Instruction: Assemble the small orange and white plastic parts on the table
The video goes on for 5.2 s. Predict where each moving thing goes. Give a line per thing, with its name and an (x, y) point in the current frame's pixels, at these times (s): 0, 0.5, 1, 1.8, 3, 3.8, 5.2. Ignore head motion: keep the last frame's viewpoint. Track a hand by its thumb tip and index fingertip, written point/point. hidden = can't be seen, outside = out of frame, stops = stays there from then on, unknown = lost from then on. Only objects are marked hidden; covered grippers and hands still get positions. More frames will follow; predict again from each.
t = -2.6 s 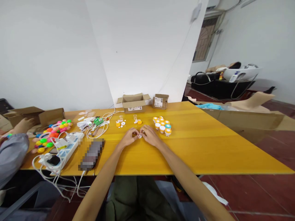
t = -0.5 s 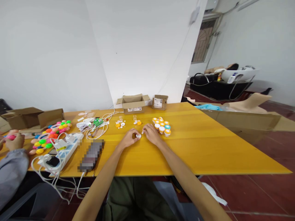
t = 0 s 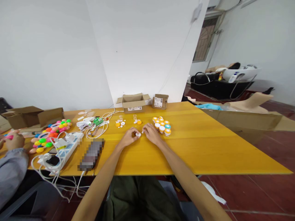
left hand: (140, 137)/(139, 135) (135, 131)/(134, 131) (135, 132)/(136, 130) (139, 134)/(139, 134) (140, 135)/(140, 136) (138, 135)/(139, 134) (131, 131)/(132, 130)
right hand: (143, 130)/(142, 132) (141, 131)/(140, 133) (138, 133)/(137, 135) (138, 133)/(137, 135) (139, 135)/(138, 136) (142, 131)/(140, 133) (141, 133)/(138, 135)

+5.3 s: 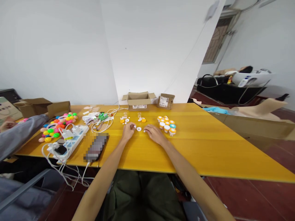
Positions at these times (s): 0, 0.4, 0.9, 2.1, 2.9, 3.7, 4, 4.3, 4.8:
white plastic disc with center hole: (139, 129) (139, 129) (139, 129) (139, 127) (139, 121) hidden hidden hidden hidden
left hand: (135, 128)/(136, 127) (135, 128)/(137, 127) (135, 129)/(137, 126) (137, 129)/(140, 130) (137, 127)/(140, 123) (138, 122)/(138, 116) (137, 124)/(139, 116) (137, 124)/(139, 115) (139, 122)/(142, 116)
right hand: (145, 130)/(142, 132) (144, 132)/(141, 132) (143, 132)/(141, 131) (144, 128)/(142, 130) (141, 123)/(140, 120) (140, 120)/(139, 116) (142, 117)/(141, 113) (144, 117)/(142, 116) (156, 119)/(155, 119)

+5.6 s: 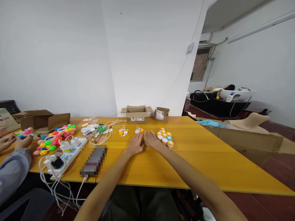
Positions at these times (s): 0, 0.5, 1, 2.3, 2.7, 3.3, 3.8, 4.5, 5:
left hand: (142, 144)/(145, 134) (139, 144)/(143, 138) (144, 141)/(144, 138) (142, 136)/(141, 139) (140, 134)/(139, 140) (137, 133)/(137, 139) stops
right hand: (144, 139)/(142, 132) (138, 140)/(136, 130) (141, 135)/(140, 140) (140, 136)/(141, 141) (138, 138)/(139, 139) (139, 142)/(138, 137) stops

